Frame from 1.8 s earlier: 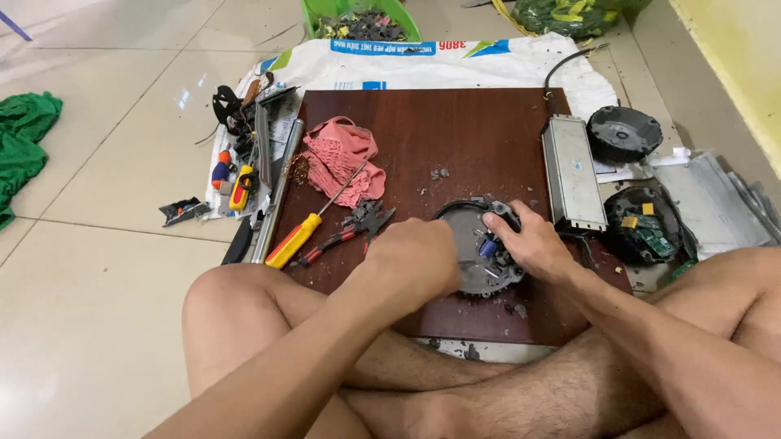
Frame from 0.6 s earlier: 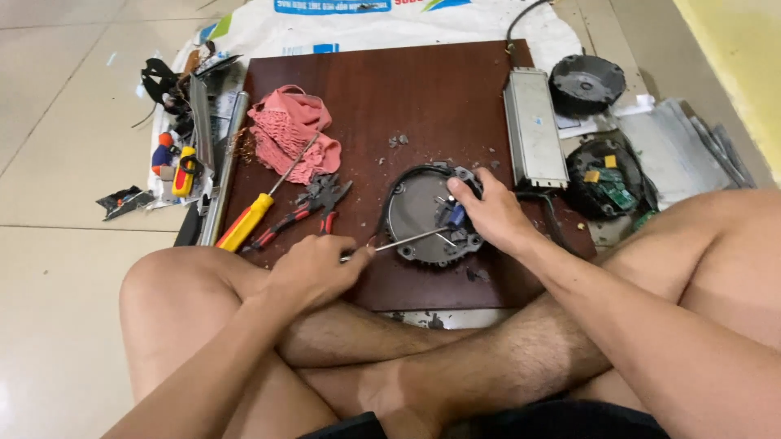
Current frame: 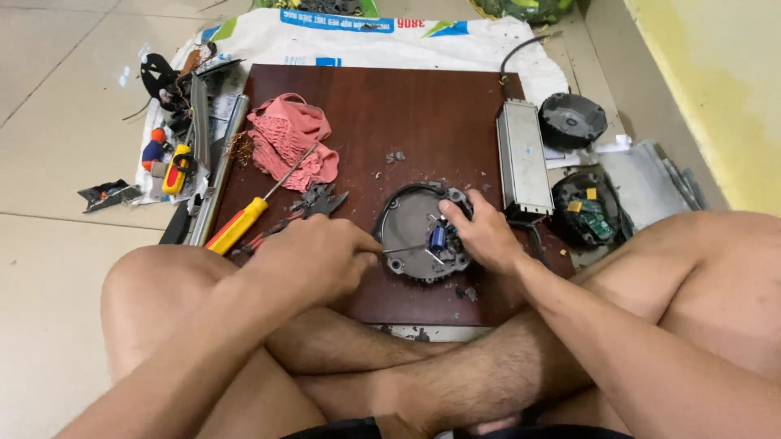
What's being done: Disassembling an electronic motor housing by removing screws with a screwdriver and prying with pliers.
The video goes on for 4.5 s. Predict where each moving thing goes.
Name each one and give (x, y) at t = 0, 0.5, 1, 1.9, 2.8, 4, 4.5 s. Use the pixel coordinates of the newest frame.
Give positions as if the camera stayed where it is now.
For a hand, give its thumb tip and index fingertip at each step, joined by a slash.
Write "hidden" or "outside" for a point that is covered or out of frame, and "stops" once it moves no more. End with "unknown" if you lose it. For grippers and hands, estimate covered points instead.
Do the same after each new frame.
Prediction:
blue-handled screwdriver: (381, 252) (368, 271) (356, 255) (379, 238) (389, 216) (418, 234) (439, 265)
small blue capacitor: (438, 237) (437, 234) (523, 178) (606, 205) stops
left hand: (366, 259)/(375, 261) (356, 282)/(362, 280) (348, 268)/(358, 267) (356, 250)/(357, 256) (376, 214)/(377, 222) (409, 203)/(394, 230) (405, 283)/(413, 297)
right hand: (439, 201)/(464, 194) (430, 253)/(448, 222) (535, 175)/(524, 183) (445, 214)/(459, 199) (458, 214)/(467, 201) (454, 217)/(466, 204) (454, 223)/(466, 209)

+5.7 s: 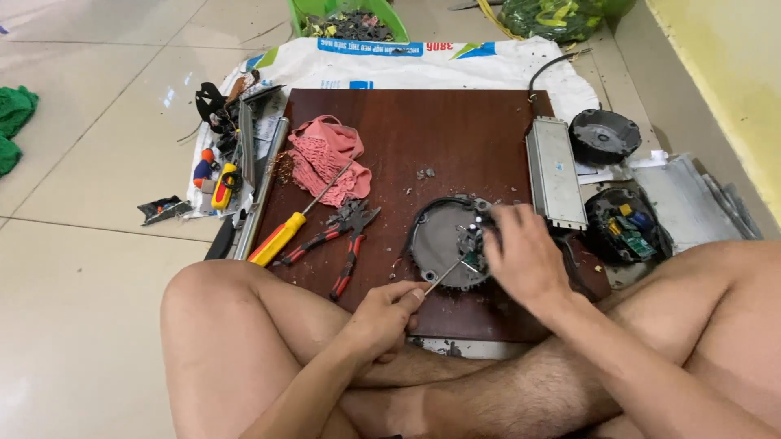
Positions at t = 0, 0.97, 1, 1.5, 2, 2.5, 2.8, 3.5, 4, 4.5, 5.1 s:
round black finned motor housing with cable: (454, 241) (454, 241) (454, 241) (459, 240) (448, 228) (459, 178) (462, 169) (557, 173) (521, 213) (500, 226) (532, 205)
blue-handled screwdriver: (427, 291) (433, 281) (437, 281) (445, 297) (368, 258) (370, 260) (372, 259) (419, 246) (457, 236) (486, 237) (415, 233)
grey chunk of potting compound: (478, 244) (506, 152) (473, 154) stops
left hand: (414, 293)/(432, 288) (416, 295)/(428, 290) (417, 292)/(431, 292) (437, 308)/(445, 302) (354, 268)/(374, 257) (358, 265)/(377, 256) (361, 264)/(379, 257) (404, 268)/(414, 254) (485, 250)/(473, 267) (506, 252)/(499, 248) (427, 238)/(419, 230)
right hand: (489, 232)/(496, 210) (492, 192)/(501, 199) (495, 194)/(500, 208) (504, 207)/(490, 222) (468, 216)/(468, 202) (499, 201)/(485, 158) (497, 192)/(491, 157) (592, 182)/(583, 170) (538, 206)/(562, 206) (515, 222)/(538, 222) (568, 196)/(573, 207)

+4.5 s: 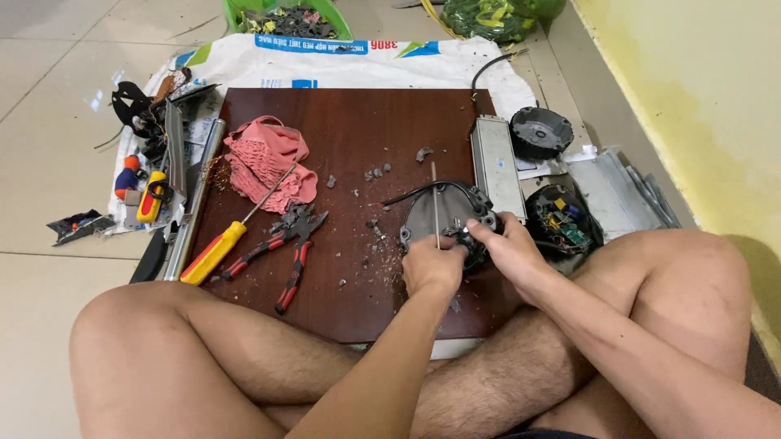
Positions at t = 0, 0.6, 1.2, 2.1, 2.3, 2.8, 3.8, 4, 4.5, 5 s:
round black finned motor housing with cable: (447, 227) (478, 204) (503, 199) stops
blue-handled screwdriver: (437, 238) (363, 238) (263, 224) (227, 228) (221, 223) (206, 211) hidden hidden (192, 245) (192, 245)
long screwdriver with yellow and red handle: (240, 226) (240, 226) (240, 226) (240, 226) (236, 222) (248, 213) hidden hidden hidden (205, 227)
red and black pliers: (286, 248) (286, 248) (286, 248) (286, 239) (236, 220) (246, 226) (229, 253) (225, 259) stops
pink cloth: (269, 163) (269, 163) (269, 163) (269, 163) (269, 163) (269, 163) (265, 160) (280, 157) (243, 221) (268, 218)
left hand: (458, 251)/(451, 248) (378, 242)/(370, 234) (260, 239)/(262, 238) (294, 261)/(276, 230) (259, 234)/(223, 220) (269, 253)/(230, 239) (286, 200)/(268, 204) (252, 171)/(261, 173) (273, 247)/(234, 234) (280, 244)/(263, 236)
right hand: (463, 221)/(487, 220) (512, 194)/(518, 205) (540, 193)/(534, 211) stops

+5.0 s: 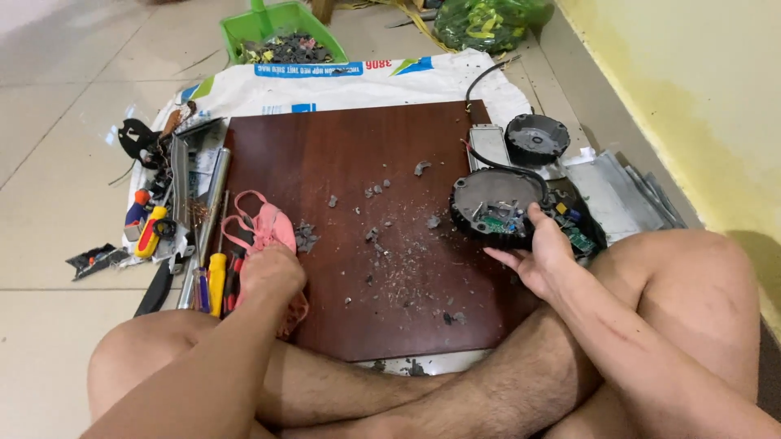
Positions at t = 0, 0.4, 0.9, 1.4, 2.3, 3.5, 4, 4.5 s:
red and black pliers: (234, 271) (234, 271) hidden hidden (231, 248) (241, 264) stops
pink cloth: (271, 238) (325, 236) (335, 294) (318, 281) (276, 258) (377, 229) (375, 243) (410, 282)
left hand: (284, 261)/(268, 255) (290, 208)/(299, 203) (323, 273)/(283, 259) (329, 290)/(284, 258) (270, 288)/(267, 285) (377, 286)/(370, 237) (361, 259)/(365, 237) (446, 301)/(457, 298)

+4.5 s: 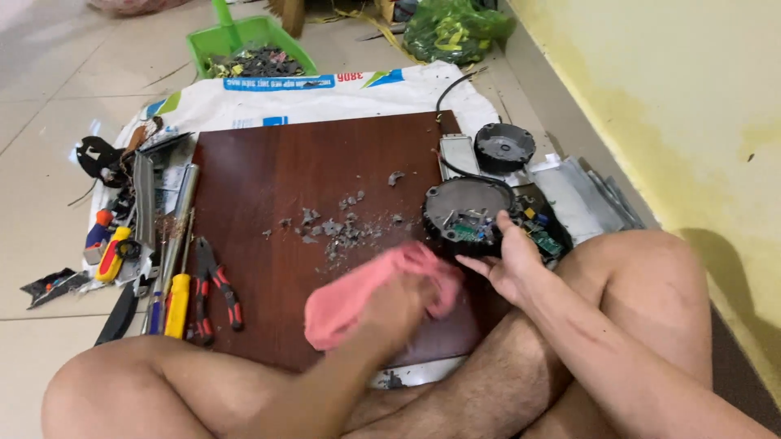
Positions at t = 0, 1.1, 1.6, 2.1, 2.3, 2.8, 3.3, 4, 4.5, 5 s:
round black finned motor housing with cable: (471, 216) (467, 215) (466, 214) (464, 214) (470, 211) (461, 213) (465, 214) (466, 216) (461, 214) (425, 227)
pink cloth: (381, 290) (360, 277) (332, 256) (289, 304) (291, 292) (319, 196) (338, 233) (364, 298) (345, 179) (182, 235)
left hand: (418, 307)/(429, 303) (362, 316)/(370, 303) (326, 271)/(338, 259) (347, 339)/(306, 320) (321, 309)/(292, 291) (336, 213)/(313, 185) (354, 273)/(339, 256) (404, 366)/(395, 323) (339, 181)/(344, 179) (247, 296)/(230, 290)
right hand: (503, 208)/(496, 226) (500, 211)/(480, 215) (499, 204)/(482, 225) (498, 203)/(487, 225) (506, 202)/(491, 224) (497, 198)/(485, 220) (501, 199)/(490, 223) (501, 202)/(492, 223) (499, 199)/(489, 218) (448, 204)/(461, 215)

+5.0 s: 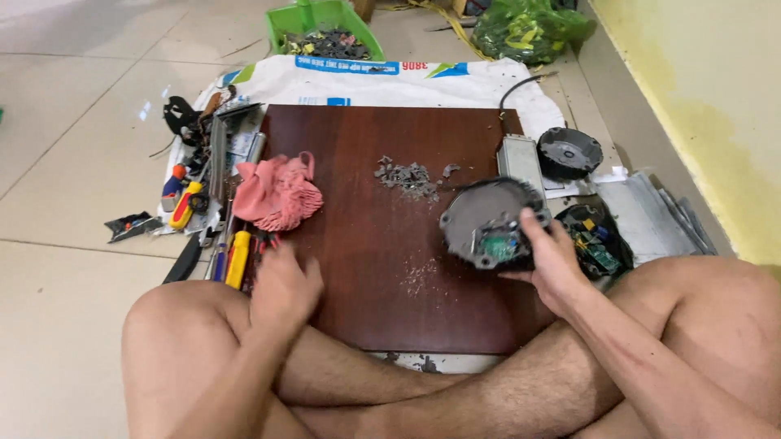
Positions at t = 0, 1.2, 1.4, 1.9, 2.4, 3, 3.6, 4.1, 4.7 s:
round black finned motor housing with cable: (493, 223) (454, 261) (454, 259) (455, 260) (454, 262) (456, 264) (458, 264) (462, 265) (459, 278)
blue-handled screwdriver: (223, 244) (223, 244) (223, 244) (223, 244) (235, 232) (225, 231) (372, 285) (440, 255) hidden
long screwdriver with yellow and red handle: (243, 233) (243, 233) (243, 233) (249, 234) (256, 236) stops
left hand: (310, 264)/(294, 256) (332, 280)/(323, 274) (312, 260)/(299, 251) (268, 244)/(238, 235) (249, 261)/(238, 259) (247, 254)/(228, 258) (383, 298)/(380, 301) (414, 261)/(424, 264) (441, 238)/(431, 233)
right hand: (524, 203)/(530, 217) (481, 237)/(501, 234) (457, 265)/(491, 243) (455, 265)/(491, 245) (479, 255)/(496, 237) (480, 256)/(497, 240) (487, 259)/(499, 235) (483, 252)/(493, 232) (485, 254)/(487, 238)

